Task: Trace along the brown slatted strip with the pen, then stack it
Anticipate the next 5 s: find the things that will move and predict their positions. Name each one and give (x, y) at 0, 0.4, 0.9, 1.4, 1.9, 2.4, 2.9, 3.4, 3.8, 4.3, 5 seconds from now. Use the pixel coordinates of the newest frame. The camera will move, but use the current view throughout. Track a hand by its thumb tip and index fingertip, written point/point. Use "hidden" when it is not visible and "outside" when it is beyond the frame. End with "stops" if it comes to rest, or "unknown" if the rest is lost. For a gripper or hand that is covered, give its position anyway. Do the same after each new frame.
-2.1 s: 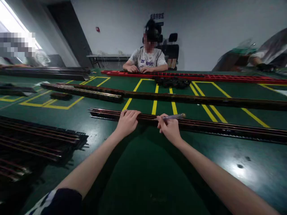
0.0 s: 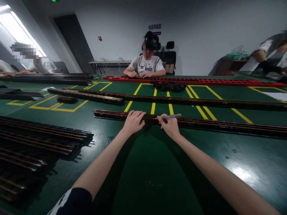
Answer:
pen: (171, 116) (172, 119) (173, 119) (175, 117) (174, 118) (175, 119) (177, 117) stops
long brown slatted strip: (201, 124) (200, 123) (200, 123) (197, 123) (197, 124) (196, 124) (197, 123) (196, 124) (194, 123) stops
left hand: (144, 120)/(145, 113) (149, 120)/(146, 114) (151, 119)/(147, 115) (150, 119)/(148, 115) (150, 120)/(149, 114) (150, 120)/(149, 114) (150, 120)/(149, 115) (150, 119)/(149, 113) (147, 118)/(149, 114) (145, 118)/(149, 114) (148, 119)/(151, 113)
right hand: (157, 116)/(158, 122) (160, 118)/(160, 122) (160, 118)/(160, 122) (162, 116)/(162, 122) (162, 118)/(163, 123) (162, 118)/(163, 123) (164, 116)/(164, 123) stops

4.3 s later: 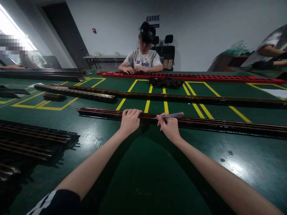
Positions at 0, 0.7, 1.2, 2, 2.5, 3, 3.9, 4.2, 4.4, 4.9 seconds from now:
pen: (171, 116) (171, 116) (171, 116) (173, 116) (174, 114) (180, 118) (180, 118) (181, 117) (182, 117) (184, 116)
left hand: (138, 117)/(142, 113) (141, 118)/(144, 112) (143, 119)/(144, 112) (144, 119)/(144, 113) (148, 120)/(148, 113) (155, 121)/(150, 114) (154, 120)/(153, 114) stops
right hand: (157, 115)/(158, 123) (157, 115)/(158, 122) (156, 115)/(158, 122) (159, 115)/(159, 122) (160, 114)/(161, 123) (164, 118)/(165, 122) (165, 118)/(166, 123) (165, 117)/(166, 122) (166, 116)/(167, 123) (167, 116)/(169, 123)

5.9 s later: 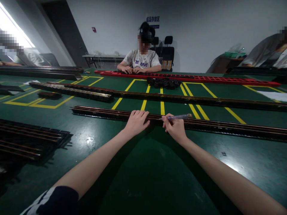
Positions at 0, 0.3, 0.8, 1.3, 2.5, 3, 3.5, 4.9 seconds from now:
long brown slatted strip: (182, 123) (182, 123) (182, 123) (182, 123) (182, 123) (180, 123) (177, 122) (177, 122)

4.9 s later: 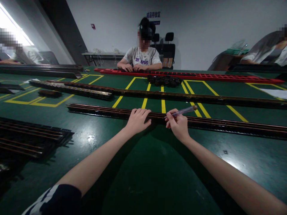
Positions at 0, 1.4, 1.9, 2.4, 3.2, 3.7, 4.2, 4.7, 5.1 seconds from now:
long brown slatted strip: (178, 120) (177, 120) (174, 120) (173, 120) (171, 120) stops
left hand: (151, 119)/(151, 112) (150, 118)/(149, 112) (147, 117)/(151, 111) (145, 116)/(151, 111) (144, 117)/(152, 112) (149, 118)/(152, 112) (151, 118)/(150, 111) (151, 117)/(150, 111) (149, 116)/(150, 111)

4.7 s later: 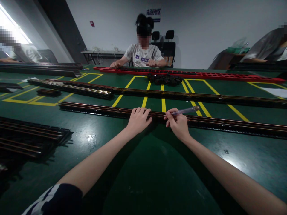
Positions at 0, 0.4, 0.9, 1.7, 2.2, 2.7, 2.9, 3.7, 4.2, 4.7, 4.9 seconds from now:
long brown slatted strip: (171, 119) (170, 119) (168, 118) (167, 118) (166, 118) (166, 118) (166, 118) (166, 118) (166, 118) (164, 117) (163, 117)
left hand: (151, 117)/(150, 110) (149, 116)/(150, 110) (146, 116)/(151, 110) (145, 116)/(151, 111) (144, 115)/(151, 110) (143, 115)/(150, 111) (146, 115)/(151, 110) (151, 117)/(150, 111) (150, 117)/(150, 111) (148, 116)/(151, 110) (147, 115)/(150, 110)

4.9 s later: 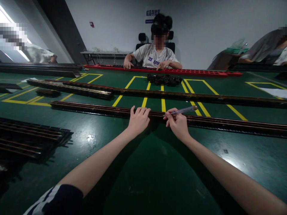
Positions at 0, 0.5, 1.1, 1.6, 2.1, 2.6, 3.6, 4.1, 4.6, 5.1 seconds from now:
pen: (181, 111) (180, 109) (181, 111) (185, 109) (183, 110) (182, 111) (185, 109) (187, 109) (187, 109) (184, 110)
long brown slatted strip: (163, 117) (163, 116) (163, 116) (163, 116) (161, 116) (160, 116) (161, 115) (161, 116) (161, 115) (155, 115)
left hand: (148, 116)/(151, 110) (146, 115)/(150, 111) (147, 115)/(150, 110) (147, 115)/(150, 110) (147, 115)/(150, 110) (147, 115)/(150, 110) (147, 115)/(150, 110) (147, 115)/(150, 110) (146, 115)/(150, 110) (142, 115)/(148, 110)
right hand: (165, 112)/(166, 116) (165, 112)/(165, 115) (165, 112)/(166, 116) (168, 110)/(169, 115) (167, 111)/(168, 116) (167, 111)/(168, 116) (170, 110)/(171, 115) (171, 109)/(171, 114) (171, 109)/(172, 114) (169, 110)/(169, 115)

